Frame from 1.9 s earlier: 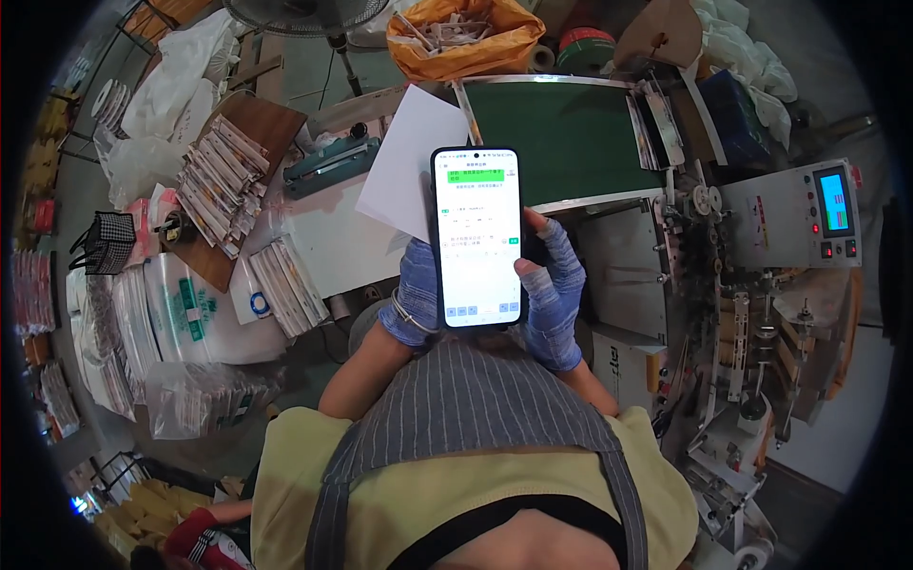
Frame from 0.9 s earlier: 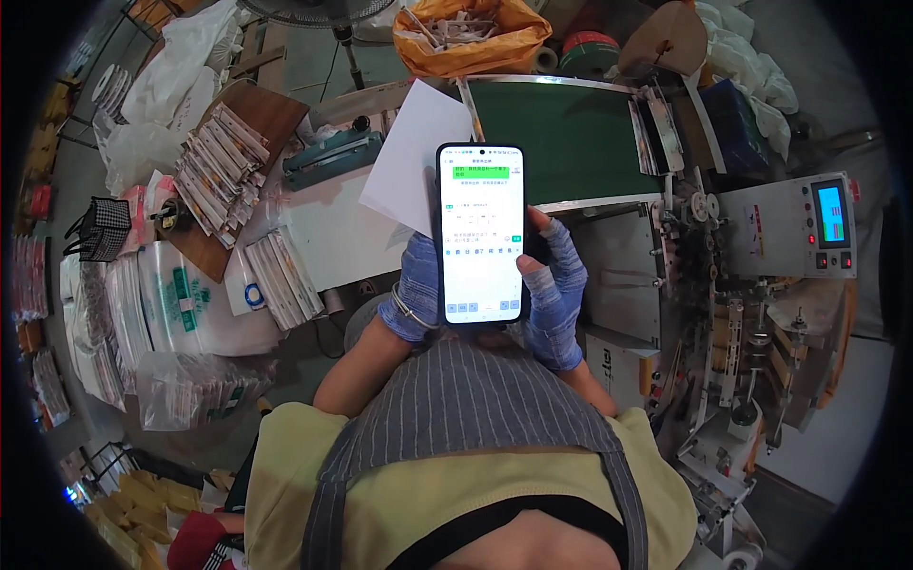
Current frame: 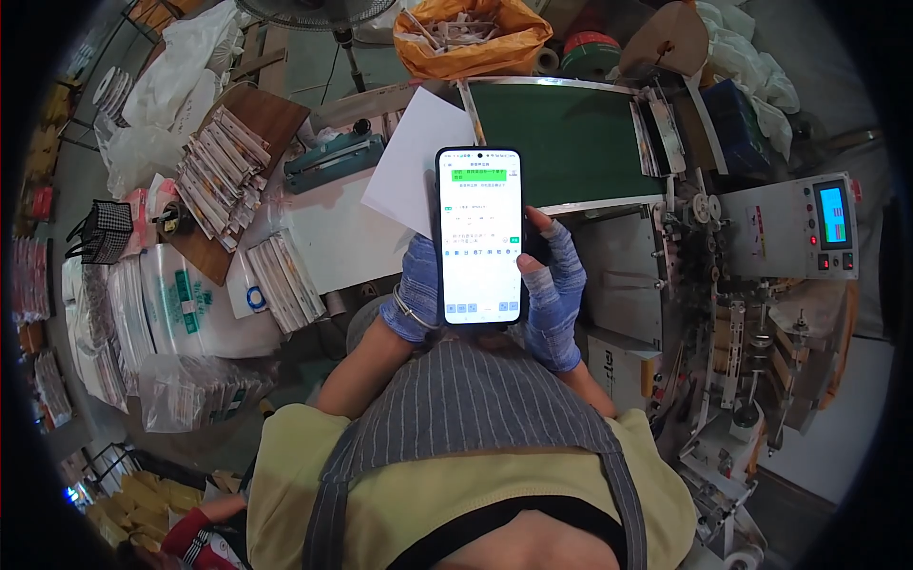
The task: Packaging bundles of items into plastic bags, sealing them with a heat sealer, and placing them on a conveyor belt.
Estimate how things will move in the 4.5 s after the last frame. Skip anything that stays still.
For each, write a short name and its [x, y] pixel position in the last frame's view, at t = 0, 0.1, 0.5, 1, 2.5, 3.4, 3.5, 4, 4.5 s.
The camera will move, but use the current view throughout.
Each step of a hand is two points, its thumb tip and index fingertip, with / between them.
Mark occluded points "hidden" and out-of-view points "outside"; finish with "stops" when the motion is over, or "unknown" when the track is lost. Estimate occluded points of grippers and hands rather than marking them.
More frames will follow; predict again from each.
black smartphone: [479, 237] [479, 237] [462, 222] [419, 152] [226, 193] [237, 177] [248, 183] [314, 98] [271, 123]
white paper form: [409, 164] [409, 166] [375, 178] [304, 200] [378, 393] [383, 407] [394, 418] [353, 432] [297, 250]
pen with yellow-green tip: hidden hidden hidden [351, 250] hidden hidden hidden hidden [332, 226]
left hand: [497, 249]/[490, 206] [495, 247]/[488, 209] [428, 204]/[452, 194] [325, 216]/[350, 201] [405, 371]/[414, 377] [425, 406]/[441, 413] [439, 431]/[455, 437] [365, 428]/[378, 434] [339, 241]/[325, 243]
right hand: [525, 257]/[536, 212] [522, 259]/[537, 212] [503, 215]/[484, 201] [454, 142]/[429, 141] [235, 173]/[227, 175] [246, 158]/[235, 170] [258, 160]/[251, 167] [315, 93]/[318, 93] [310, 243]/[322, 190]

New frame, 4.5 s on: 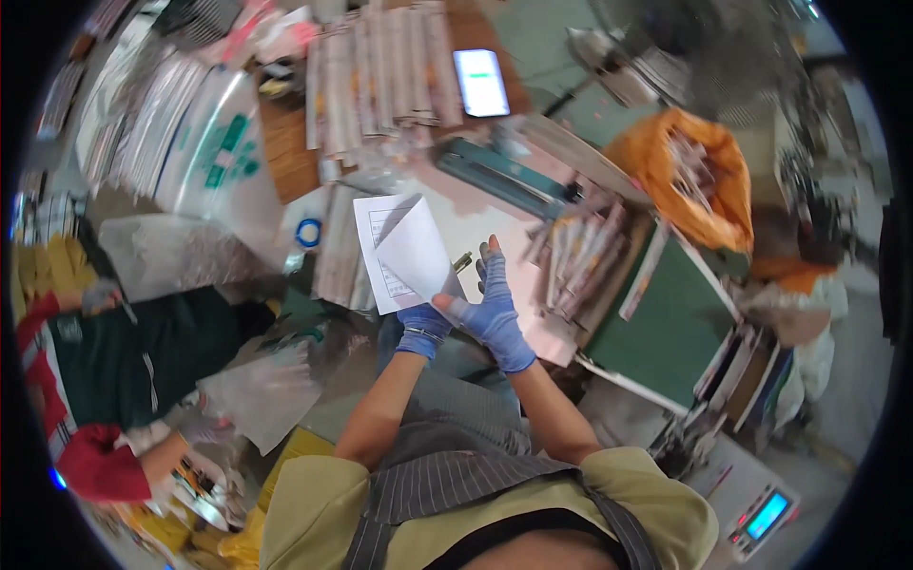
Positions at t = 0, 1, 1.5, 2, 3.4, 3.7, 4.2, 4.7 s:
white paper form: [404, 252] [561, 336] [526, 363] [530, 381] [559, 383] [559, 382] [563, 384] [567, 386]
pen with yellow-green tip: [462, 262] [563, 358] [587, 381] [591, 372] [567, 435] [567, 432] [586, 460] [591, 453]
blue and white notebook: hidden hidden [619, 347] [611, 373] [572, 430] stops
left hand: [460, 289]/[439, 268] [542, 339]/[539, 327] [518, 366]/[518, 354] [526, 374]/[540, 355] [531, 400]/[547, 400] [531, 399]/[547, 400] unknown
right hand: [445, 295]/[496, 238] [575, 371]/[575, 357] [587, 377]/[584, 374] [603, 384]/[604, 381] [562, 434]/[571, 435] [561, 431]/[570, 432] [582, 468]/[590, 466] [596, 464]/[606, 463]

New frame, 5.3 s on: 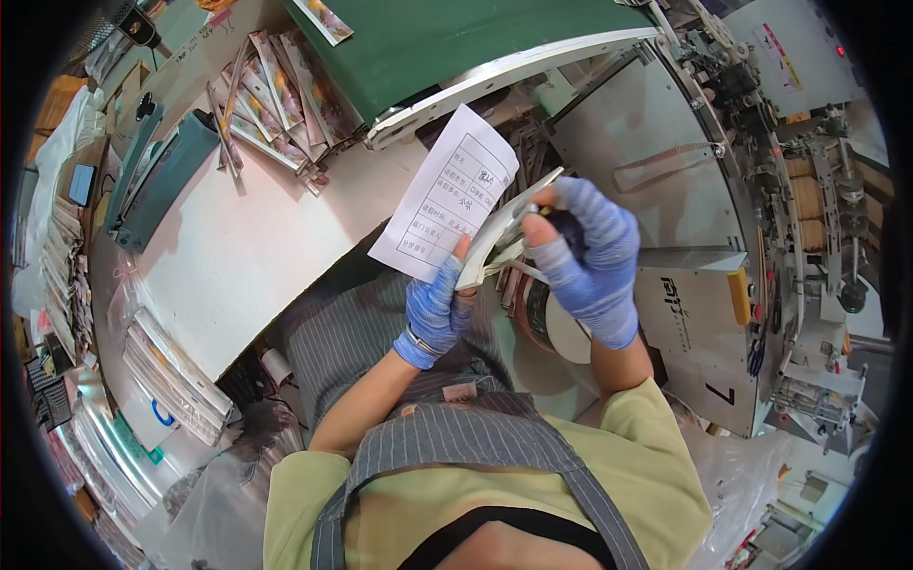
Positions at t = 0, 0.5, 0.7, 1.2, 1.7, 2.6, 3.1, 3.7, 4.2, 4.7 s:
white paper form: [445, 194] [439, 194] [434, 186] [475, 171] [281, 296] [251, 269] [507, 265] [526, 130] [506, 93] hidden
pen with yellow-green tip: [522, 218] [493, 232] [490, 227] [539, 163] hidden hidden hidden hidden hidden hidden
blue and white notebook: [502, 231] [492, 208] [491, 199] [571, 235] hidden hidden hidden hidden hidden hidden
left hand: [481, 281]/[467, 237] [474, 278]/[465, 238] [467, 266]/[456, 227] [521, 258]/[506, 220] [276, 316]/[258, 305] [246, 303]/[206, 275] [448, 235]/[469, 218] [411, 136]/[435, 89] [440, 104]/[415, 85] [399, 98]/[386, 86]
right hand: [533, 221]/[540, 197] [499, 240]/[499, 217] [496, 251]/[508, 208] [581, 297]/[556, 278] [510, 82]/[492, 76] [286, 255]/[284, 239] [542, 246]/[536, 242] [545, 152]/[562, 142] [517, 93]/[527, 82] [431, 101]/[434, 94]

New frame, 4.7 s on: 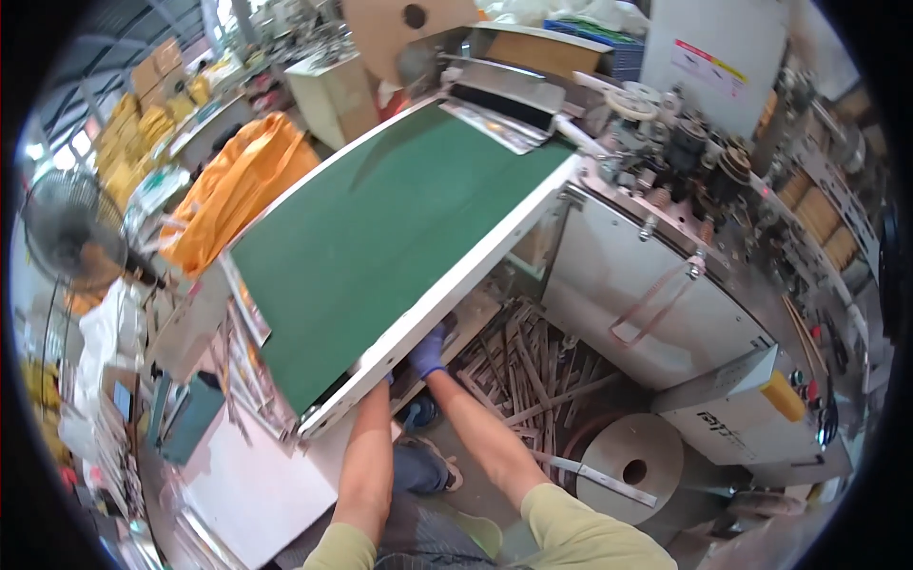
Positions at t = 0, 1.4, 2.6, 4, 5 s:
left hand: [385, 322]/[371, 310] [416, 313]/[386, 297] [454, 400]/[451, 383] [299, 211]/[290, 223] [326, 255]/[313, 266]
right hand: [404, 327]/[407, 318] [507, 323]/[516, 306] [437, 331]/[438, 321] [410, 122]/[401, 116] [383, 246]/[380, 254]

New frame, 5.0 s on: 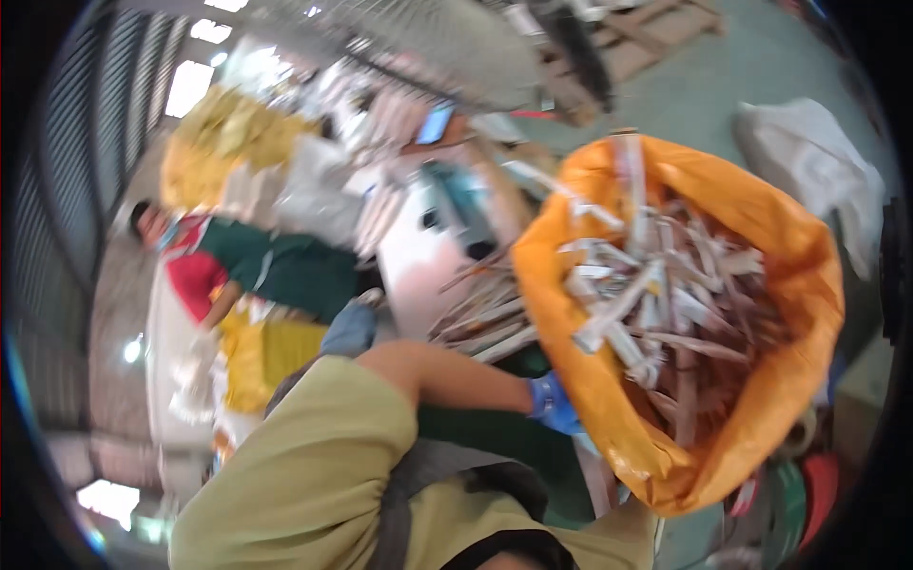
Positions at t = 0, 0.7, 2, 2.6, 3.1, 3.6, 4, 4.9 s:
pen with yellow-green tip: hidden hidden [467, 288] [451, 330] hidden hidden hidden hidden
blue and white notebook: hidden hidden [414, 356] [433, 386] [471, 453] hidden hidden hidden
bagged pack of wrapped chopsticks: [378, 217] [378, 217] [378, 217] [378, 217] [378, 217] [378, 217] [394, 208] [422, 234]
bundle of wrapped chopsticks: [485, 313] [485, 313] [485, 313] [485, 313] [485, 313] [485, 313] [485, 313] [546, 353]
left hand: [585, 407]/[592, 383] [613, 437]/[633, 423] [400, 340]/[418, 344] [419, 356]/[434, 354] [406, 366]/[426, 363] [393, 274]/[396, 263] [396, 223]/[395, 204] [501, 329]/[521, 304]
right hand: [651, 433]/[649, 424] [585, 416]/[594, 413] [360, 362]/[362, 362] [406, 406]/[422, 415] [451, 450]/[460, 457] [481, 473]/[489, 478] [450, 326]/[457, 332] [563, 368]/[580, 385]

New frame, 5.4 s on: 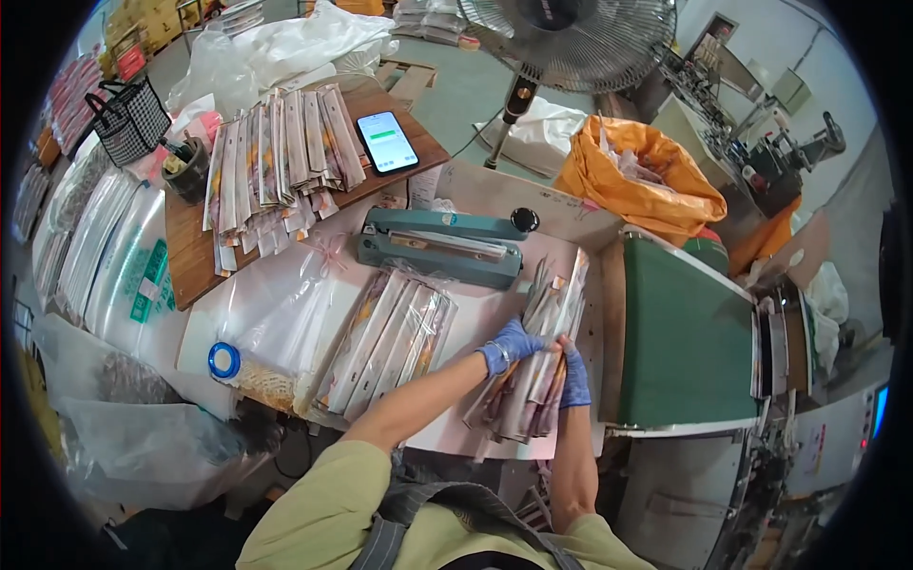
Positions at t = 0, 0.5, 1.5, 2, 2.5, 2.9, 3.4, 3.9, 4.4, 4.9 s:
bundle of wrapped chopsticks: [536, 356] [562, 361] [422, 454] [402, 456] [380, 450] [391, 443] [391, 460] [487, 468] [548, 368] [507, 379]
clear plastic bag: hidden hidden [288, 325] [297, 313] [286, 313] [287, 314] [297, 338] [484, 439] [546, 377] [511, 372]
left hand: [562, 347]/[542, 309] [526, 405]/[540, 295] [330, 375]/[329, 354] [286, 328]/[278, 325] [340, 345]/[331, 348] [313, 366]/[310, 352] [344, 414]/[359, 398] [437, 460]/[464, 439] [529, 305]/[532, 319] [515, 340]/[508, 311]
right hand: [568, 336]/[558, 329] [529, 405]/[572, 338] [422, 372]/[407, 367] [382, 361]/[373, 367] [344, 357]/[342, 363] [366, 358]/[364, 366] [368, 369]/[354, 359] [529, 490]/[525, 470] [609, 358]/[621, 360] [519, 206]/[530, 201]

